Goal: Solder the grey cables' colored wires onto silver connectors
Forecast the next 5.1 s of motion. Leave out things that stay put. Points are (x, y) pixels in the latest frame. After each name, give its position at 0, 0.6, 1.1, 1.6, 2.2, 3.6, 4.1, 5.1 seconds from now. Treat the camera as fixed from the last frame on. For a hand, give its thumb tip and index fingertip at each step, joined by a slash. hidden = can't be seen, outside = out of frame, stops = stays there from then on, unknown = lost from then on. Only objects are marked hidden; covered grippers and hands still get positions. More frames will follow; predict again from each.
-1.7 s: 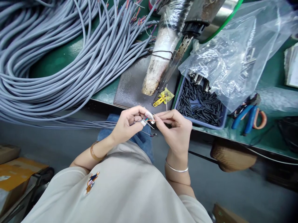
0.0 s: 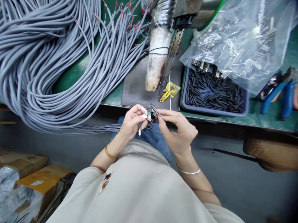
grey cable with silver connector: (152, 114) (154, 110) (157, 100) (156, 98) (157, 98) (160, 115) (161, 117) (159, 118)
thin silver solder wire: (170, 99) (172, 98) (171, 84) (171, 84) (170, 85) (166, 101) (176, 91) (172, 94)
left hand: (149, 115)/(143, 115) (154, 111)/(147, 112) (157, 104)/(153, 106) (156, 101)/(152, 103) (155, 102)/(153, 104) (160, 118)/(154, 114) (158, 124)/(159, 124) (157, 117)/(148, 115)
right hand: (158, 118)/(158, 119) (160, 116)/(160, 119) (165, 108)/(167, 112) (163, 106)/(164, 108) (162, 103)/(163, 106) (166, 113)/(170, 116) (163, 108)/(169, 113) (163, 112)/(166, 116)

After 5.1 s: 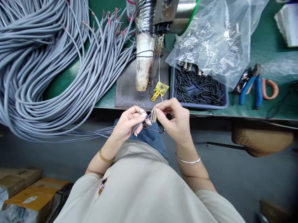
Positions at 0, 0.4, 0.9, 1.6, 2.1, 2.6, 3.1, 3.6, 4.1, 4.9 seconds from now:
grey cable with silver connector: (151, 116) (150, 112) (150, 114) (148, 104) (148, 97) (148, 99) (148, 98) stops
thin silver solder wire: (161, 93) (160, 96) (168, 96) (162, 90) (158, 86) (159, 85) (159, 83) (158, 86) stops
left hand: (149, 115)/(142, 115) (148, 116)/(142, 115) (145, 122)/(143, 121) (147, 107)/(144, 109) (146, 100)/(144, 103) (147, 104)/(145, 104) (146, 102)/(147, 105) stops
right hand: (154, 110)/(158, 114) (163, 110)/(163, 111) (173, 110)/(177, 109) (155, 111)/(156, 114) (155, 104)/(156, 106) (155, 107)/(156, 108) (155, 104)/(155, 106) (154, 101)/(154, 104) stops

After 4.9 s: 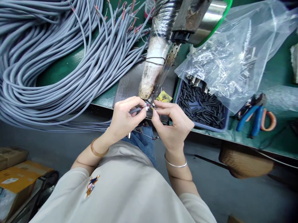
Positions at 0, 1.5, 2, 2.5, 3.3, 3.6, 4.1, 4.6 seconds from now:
grey cable with silver connector: (149, 105) (143, 125) (137, 124) (148, 121) (148, 122) (146, 123) (143, 113) (148, 106)
thin silver solder wire: (162, 97) (201, 101) (210, 92) (168, 108) (164, 112) (161, 109) (165, 113) (162, 97)
small black sleeve tube: hidden hidden hidden (157, 124) (147, 128) (148, 131) hidden hidden
left hand: (144, 108)/(146, 112) (136, 133)/(142, 133) (142, 129)/(139, 127) (147, 127)/(148, 128) (143, 133)/(148, 129) (145, 133)/(145, 133) (146, 122)/(137, 120) (151, 110)/(139, 110)
right hand: (154, 111)/(153, 115) (186, 118)/(182, 121) (207, 102)/(206, 102) (160, 122)/(157, 126) (148, 127)/(151, 133) (151, 123)/(148, 119) (183, 124)/(183, 114) (153, 114)/(154, 117)

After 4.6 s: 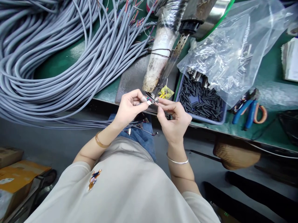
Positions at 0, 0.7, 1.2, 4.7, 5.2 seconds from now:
grey cable with colored wires: hidden hidden hidden (88, 85) (103, 98)
thin silver solder wire: (166, 90) (167, 88) (165, 87) (208, 102) (220, 102)
left hand: (155, 104)/(143, 103) (155, 101)/(144, 101) (155, 100)/(145, 101) (94, 82)/(89, 82) unknown
right hand: (157, 108)/(158, 110) (158, 104)/(158, 106) (156, 102)/(156, 103) (211, 128)/(207, 120) (237, 131)/(236, 119)

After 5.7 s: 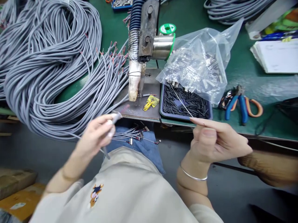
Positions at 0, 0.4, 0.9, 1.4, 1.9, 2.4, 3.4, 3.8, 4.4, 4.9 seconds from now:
grey cable with colored wires: (113, 120) (139, 124) (142, 129) (141, 123) stops
thin silver solder wire: (183, 103) (160, 105) (154, 109) (152, 107) (154, 109) (149, 108) stops
left hand: (113, 122)/(116, 116) (139, 128)/(138, 124) (142, 131)/(146, 131) (141, 123)/(143, 127) (141, 121)/(139, 124) (142, 124)/(139, 124) (140, 123)/(140, 125) (140, 125)/(141, 125) (142, 125)/(139, 126) (140, 124)/(139, 126)
right hand: (200, 123)/(189, 117) (156, 119)/(153, 120) (146, 125)/(146, 128) (155, 118)/(153, 120) (152, 122)/(151, 122) (145, 122)/(144, 121) (144, 121)/(144, 122) (145, 122)/(146, 122) (143, 124)/(144, 125) (144, 120)/(144, 121)

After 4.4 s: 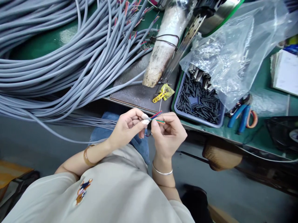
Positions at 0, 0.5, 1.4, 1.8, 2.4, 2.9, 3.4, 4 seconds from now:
left hand: (153, 123)/(146, 121) (150, 121)/(146, 122) (146, 125)/(149, 126) (146, 126)/(146, 126) (148, 126)/(148, 127) (148, 123)/(144, 122) (154, 124)/(148, 123) (149, 120)/(142, 123)

